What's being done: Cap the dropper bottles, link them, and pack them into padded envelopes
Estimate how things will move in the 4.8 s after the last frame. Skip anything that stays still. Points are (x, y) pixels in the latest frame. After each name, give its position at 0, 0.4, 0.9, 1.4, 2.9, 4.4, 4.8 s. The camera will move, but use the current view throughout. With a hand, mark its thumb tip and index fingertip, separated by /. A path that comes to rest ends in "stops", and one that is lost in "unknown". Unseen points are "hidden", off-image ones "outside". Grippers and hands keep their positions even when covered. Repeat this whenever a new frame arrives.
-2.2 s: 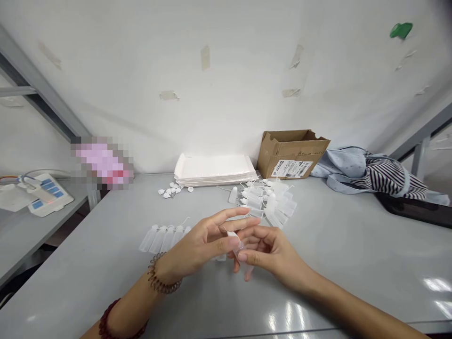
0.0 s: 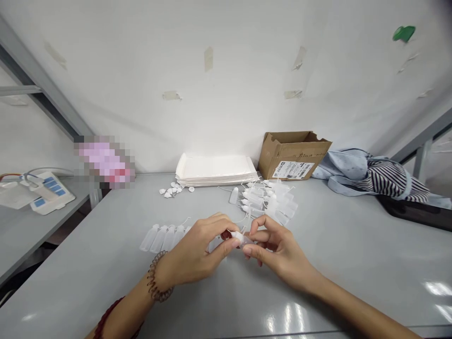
small white bottle cap: hidden hidden hidden hidden hidden (175, 190) (212, 208)
left hand: (238, 240)/(241, 244) (240, 231)/(233, 251) (242, 245)/(241, 254) (240, 234)/(229, 256) (245, 244)/(249, 253) (175, 191)/(177, 188) (216, 209)/(215, 204)
right hand: (243, 246)/(252, 240) (249, 246)/(249, 250) (248, 240)/(258, 240) (246, 241)/(261, 240) (250, 234)/(261, 232) (216, 269)/(219, 227) (222, 257)/(223, 226)

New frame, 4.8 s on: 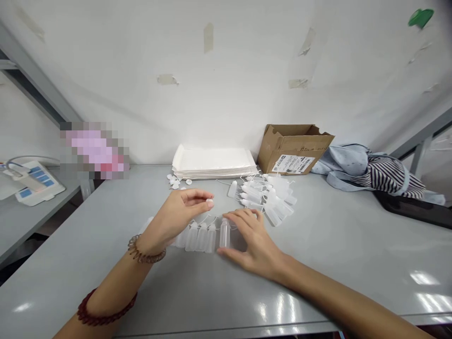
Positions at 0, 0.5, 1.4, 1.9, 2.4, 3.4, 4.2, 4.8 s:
translucent dropper bottle: (225, 234) (232, 231) (235, 226) (239, 217) (239, 240) (241, 242) (241, 244) (239, 237)
small white bottle cap: (210, 202) (226, 211) (226, 207) (227, 208) (230, 223) (232, 226) (236, 225) (232, 222)
left hand: (215, 203)/(213, 198) (229, 205)/(228, 207) (228, 206)/(228, 205) (230, 209)/(227, 206) (230, 227)/(232, 218) (237, 234)/(246, 228) (241, 230)/(239, 224) (243, 226)/(235, 226)
right hand: (220, 250)/(221, 220) (230, 247)/(225, 209) (237, 236)/(233, 216) (243, 229)/(236, 213) (248, 242)/(236, 252) (250, 247)/(237, 258) (252, 249)/(238, 257) (236, 245)/(228, 241)

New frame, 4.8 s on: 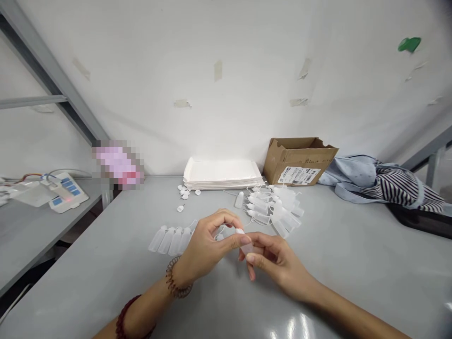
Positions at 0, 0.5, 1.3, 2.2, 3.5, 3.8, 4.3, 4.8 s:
translucent dropper bottle: (246, 247) (249, 256) (247, 249) (250, 248) (284, 203) (283, 200) hidden hidden
left hand: (251, 236)/(243, 236) (247, 236)/(247, 240) (242, 232)/(233, 249) (243, 231)/(229, 251) (184, 206)/(186, 202) (185, 208)/(188, 212) (189, 208)/(196, 208) (193, 207)/(200, 208)
right hand: (244, 254)/(236, 251) (256, 261)/(241, 268) (244, 255)/(245, 264) (244, 255)/(257, 266) (279, 197)/(298, 213) (277, 197)/(281, 201) (235, 249)/(235, 228) (209, 269)/(219, 236)

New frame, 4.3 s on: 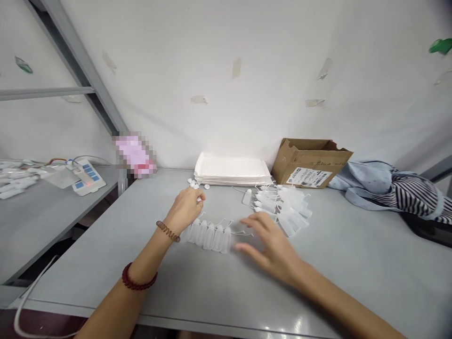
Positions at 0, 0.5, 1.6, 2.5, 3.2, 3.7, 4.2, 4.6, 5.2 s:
translucent dropper bottle: (225, 242) (226, 241) (252, 235) (245, 233) (247, 223) (248, 229) (251, 235) (251, 223) (251, 225)
small white bottle cap: hidden (204, 198) (242, 211) (239, 214) (238, 212) (242, 213) (245, 217) (244, 216) (245, 221)
left hand: (200, 200)/(205, 201) (203, 200)/(209, 201) (244, 208)/(246, 212) (242, 211)/(241, 207) (243, 215)/(240, 207) (247, 214)/(247, 214) (246, 217)/(251, 215) (244, 209)/(237, 227) (246, 216)/(243, 226)
right hand: (243, 241)/(244, 221) (217, 258)/(226, 229) (250, 249)/(246, 208) (247, 248)/(247, 218) (253, 226)/(246, 227) (253, 225)/(246, 239) (257, 227)/(247, 240) (257, 229)/(251, 220) (258, 221)/(253, 231)

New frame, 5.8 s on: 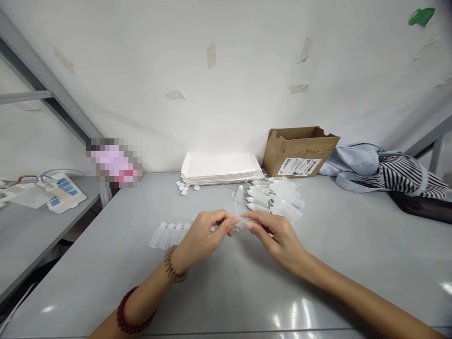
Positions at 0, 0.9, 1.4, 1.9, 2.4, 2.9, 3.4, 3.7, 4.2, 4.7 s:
translucent dropper bottle: (244, 223) (278, 195) hidden hidden hidden hidden hidden hidden hidden hidden
translucent dropper bottle: (208, 246) (208, 246) (208, 246) (205, 245) (212, 240) (228, 226) (220, 229) (222, 223) (228, 219) (233, 217)
small white bottle cap: hidden hidden hidden (193, 198) (206, 200) (226, 207) (221, 214) (219, 211) (221, 213) (223, 211)
left hand: (237, 217)/(232, 236) (182, 194)/(187, 191) (188, 199)/(193, 198) (199, 200)/(195, 199) (211, 200)/(205, 198) (226, 206)/(230, 204) (225, 208)/(222, 221) (223, 205)/(218, 218) (224, 206)/(219, 217) (227, 213)/(229, 205)
right hand: (248, 223)/(240, 223) (271, 190)/(266, 183) (239, 223)/(234, 213) (199, 271)/(206, 229) (212, 253)/(211, 222) (232, 244)/(228, 210) (233, 246)/(225, 217) (234, 233)/(226, 214) (239, 222)/(229, 217) (242, 208)/(247, 226)

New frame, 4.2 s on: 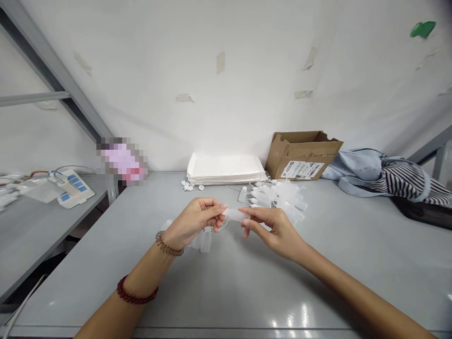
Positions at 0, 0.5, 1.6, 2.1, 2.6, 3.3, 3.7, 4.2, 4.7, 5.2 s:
translucent dropper bottle: (237, 216) (240, 214) (243, 212) (244, 214) (247, 207) hidden hidden hidden hidden hidden
translucent dropper bottle: (206, 241) (206, 241) (206, 241) (206, 241) (206, 241) (206, 241) (205, 241) (206, 245) (223, 233) (232, 224)
small white bottle cap: (226, 212) (229, 210) (232, 210) (235, 209) (238, 208) hidden hidden hidden hidden hidden
left hand: (229, 205)/(224, 216) (232, 212)/(234, 204) (235, 206)/(233, 222) (238, 211)/(236, 223) (235, 211)/(236, 209) (195, 193)/(206, 188) (197, 195)/(205, 192) (198, 195)/(208, 193) (196, 193)/(203, 194) (217, 197)/(216, 193)
right hand: (244, 221)/(234, 216) (247, 208)/(252, 225) (250, 209)/(246, 217) (250, 209)/(248, 217) (257, 201)/(254, 210) (258, 202)/(253, 195) (202, 259)/(205, 227) (205, 260)/(201, 233) (225, 242)/(217, 218) (234, 232)/(225, 212)

